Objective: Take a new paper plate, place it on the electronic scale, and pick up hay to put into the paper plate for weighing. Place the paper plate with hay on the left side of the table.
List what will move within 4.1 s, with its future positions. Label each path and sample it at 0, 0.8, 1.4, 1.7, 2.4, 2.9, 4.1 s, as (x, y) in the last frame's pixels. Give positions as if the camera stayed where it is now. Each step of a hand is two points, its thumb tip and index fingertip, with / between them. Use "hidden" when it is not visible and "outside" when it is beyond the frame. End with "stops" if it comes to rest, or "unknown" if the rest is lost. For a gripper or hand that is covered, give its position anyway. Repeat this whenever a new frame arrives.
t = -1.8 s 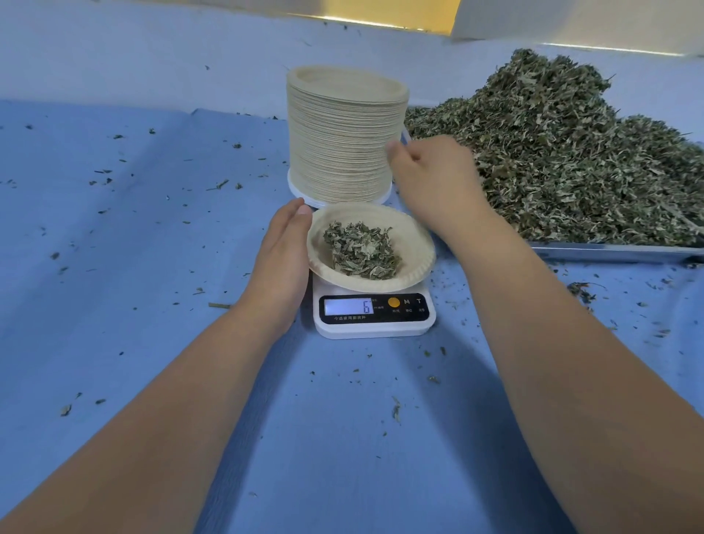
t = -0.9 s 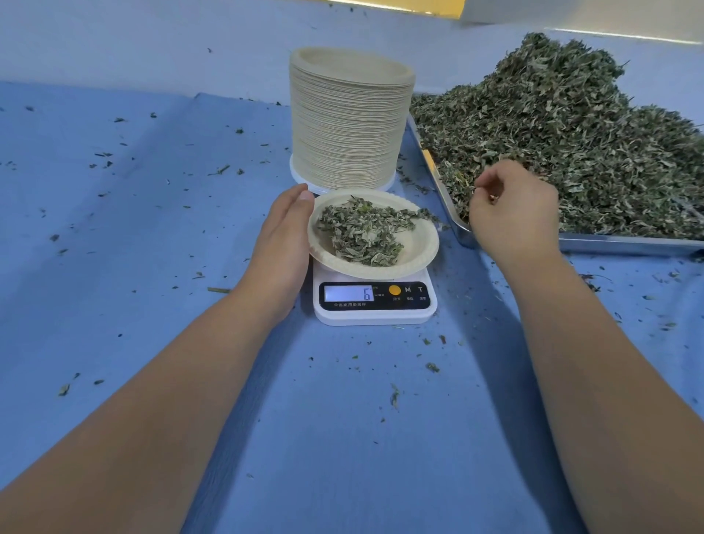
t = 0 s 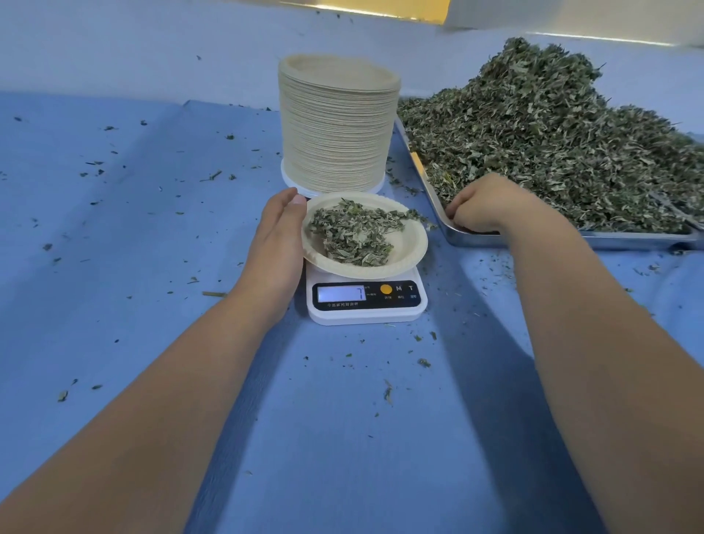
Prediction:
beige paper plate with hay: (364, 236) (364, 236) (364, 236) (356, 235) (204, 219) outside outside
left hand: (301, 197)/(303, 187) (302, 200)/(318, 205) (301, 204)/(306, 202) (297, 200)/(305, 194) (140, 175)/(157, 184) outside outside
right hand: (469, 211)/(460, 218) (421, 223)/(410, 214) (418, 250)/(419, 239) (400, 271)/(395, 243) (247, 261)/(260, 234) outside outside

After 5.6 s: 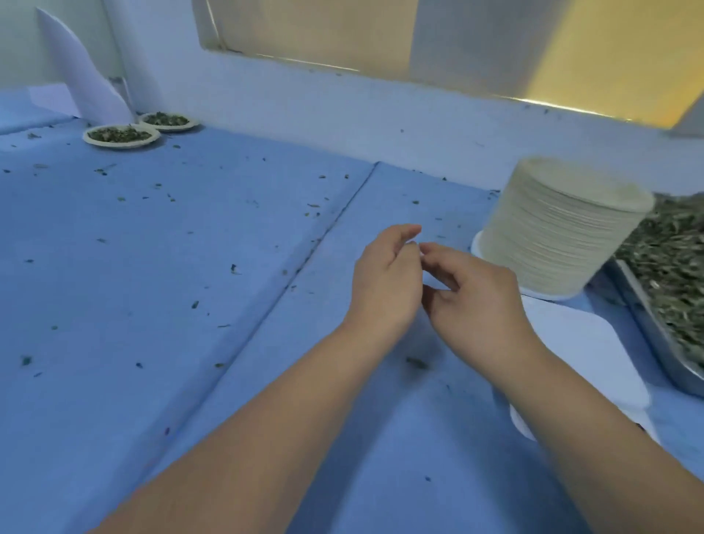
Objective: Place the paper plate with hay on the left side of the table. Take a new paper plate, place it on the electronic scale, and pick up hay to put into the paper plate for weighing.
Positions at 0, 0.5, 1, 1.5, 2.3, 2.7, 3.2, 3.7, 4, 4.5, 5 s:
beige paper plate: (583, 184) (583, 184) (583, 184) (592, 184) outside (603, 344) (589, 351) (591, 359) stops
left hand: (404, 250)/(419, 228) (554, 258)/(569, 246) (577, 199)/(586, 205) (589, 201)/(633, 184) (596, 236)/(632, 232) (520, 328)/(541, 321) (509, 325)/(523, 304) (462, 323)/(483, 300) (462, 280)/(487, 295) (468, 283)/(492, 298) (479, 287)/(499, 302)
right hand: (422, 287)/(402, 260) (665, 355)/(648, 332) (673, 355)/(658, 335) (662, 350)/(641, 334) (692, 341)/(673, 330) (701, 332)/(657, 331) (666, 342)/(657, 325) outside/(689, 356) outside/(696, 341) outside/(699, 339) (697, 343)/(703, 350)

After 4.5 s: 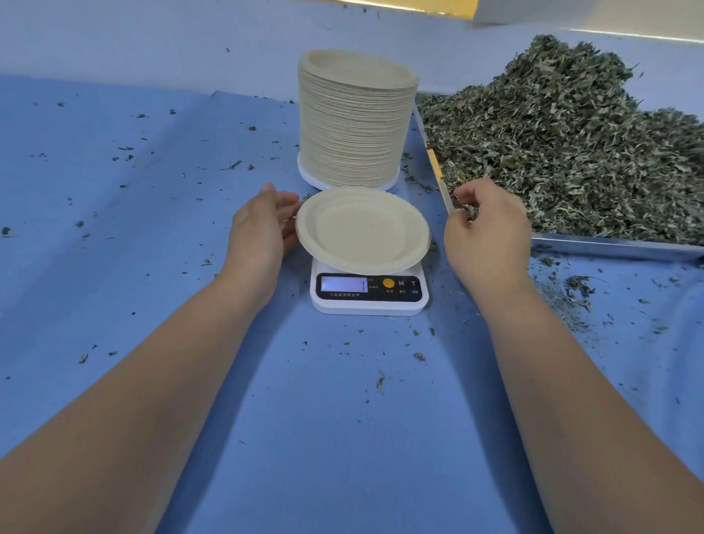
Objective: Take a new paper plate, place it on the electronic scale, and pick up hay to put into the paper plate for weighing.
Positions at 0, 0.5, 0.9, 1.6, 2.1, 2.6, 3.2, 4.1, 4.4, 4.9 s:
handful of dried green hay: hidden hidden hidden (358, 181) (359, 232) stops
left hand: (263, 189)/(296, 201) (274, 191)/(300, 203) (283, 193)/(304, 199) (282, 198)/(309, 201) (284, 198)/(313, 201) (285, 193)/(297, 188) (283, 192)/(299, 191) (285, 196)/(301, 193) stops
right hand: (463, 211)/(458, 196) (460, 201)/(474, 208) (441, 194)/(469, 224) (344, 143)/(364, 172) (361, 163)/(358, 185) (445, 194)/(462, 215) (439, 201)/(471, 220) (443, 198)/(473, 229) (417, 201)/(457, 223) (434, 202)/(468, 235)

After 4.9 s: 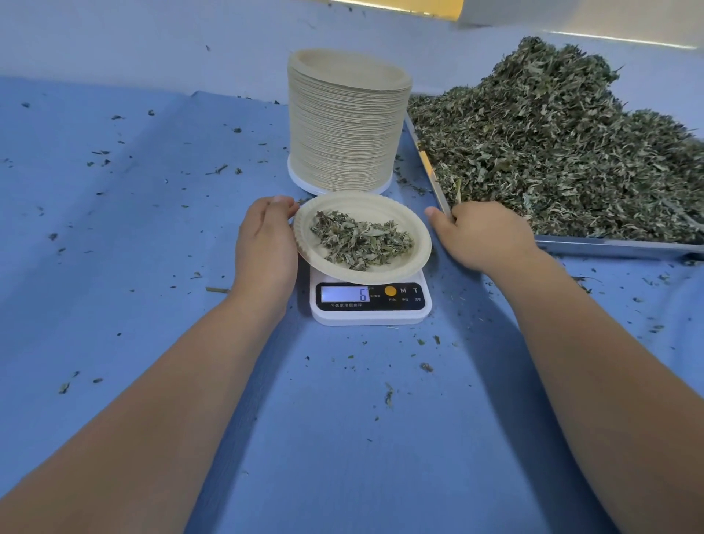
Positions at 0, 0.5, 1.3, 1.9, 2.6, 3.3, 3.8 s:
right hand: (431, 205)/(465, 238) (412, 140)/(439, 184) (441, 184)/(465, 231) (444, 189)/(461, 234) (353, 206)/(353, 210) (492, 175)/(490, 171) (484, 201)/(475, 196)

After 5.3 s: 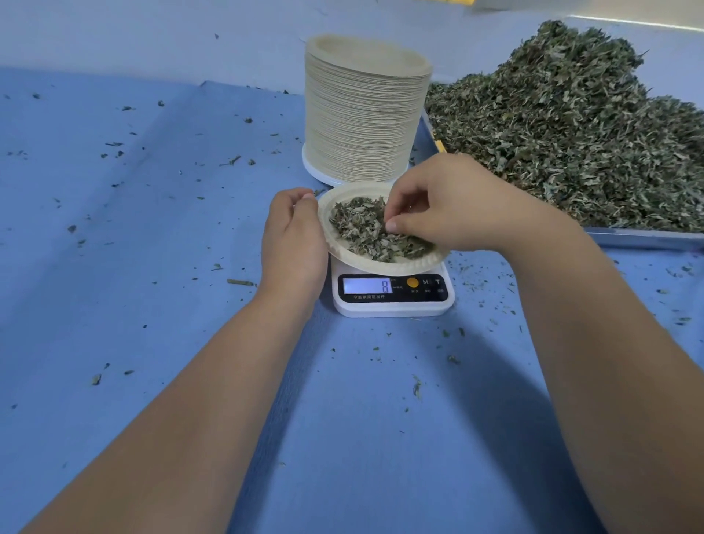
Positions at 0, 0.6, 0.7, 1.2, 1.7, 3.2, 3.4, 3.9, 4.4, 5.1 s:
beige paper plate: (384, 228) (384, 228) (384, 228) (384, 228) (384, 228) (384, 228) (384, 228) (384, 228) (384, 228) (296, 203)
left hand: (305, 199)/(317, 194) (305, 199)/(317, 194) (305, 198)/(315, 192) (308, 197)/(318, 191) (307, 195)/(317, 189) (315, 195)/(330, 190) (317, 196)/(334, 194) (303, 195)/(320, 190) (306, 195)/(322, 191) (215, 179)/(231, 157)
right hand: (387, 223)/(388, 225) (429, 150)/(433, 145) (474, 132)/(471, 134) (368, 203)/(359, 185) (369, 213)/(363, 215) (512, 166)/(501, 170) (474, 158)/(465, 157) (339, 224)/(335, 214) (346, 208)/(345, 204) (355, 214)/(355, 216)

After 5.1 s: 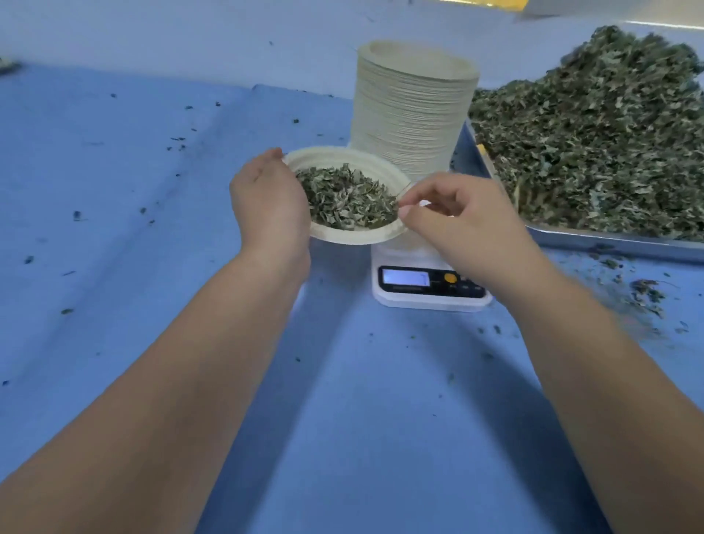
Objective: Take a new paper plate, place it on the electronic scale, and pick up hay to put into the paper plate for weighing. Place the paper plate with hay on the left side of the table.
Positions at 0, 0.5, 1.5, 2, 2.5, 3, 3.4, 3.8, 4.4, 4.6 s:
beige paper plate: (345, 195) (24, 206) outside outside outside outside outside outside hidden hidden
left hand: (274, 170)/(289, 151) outside outside outside outside outside outside (93, 208)/(95, 189) (434, 133)/(444, 90) (432, 84)/(444, 52)
right hand: (401, 207)/(401, 209) (32, 247)/(66, 218) outside outside outside outside outside (133, 207)/(126, 152) (508, 222)/(514, 172) (500, 232)/(498, 189)

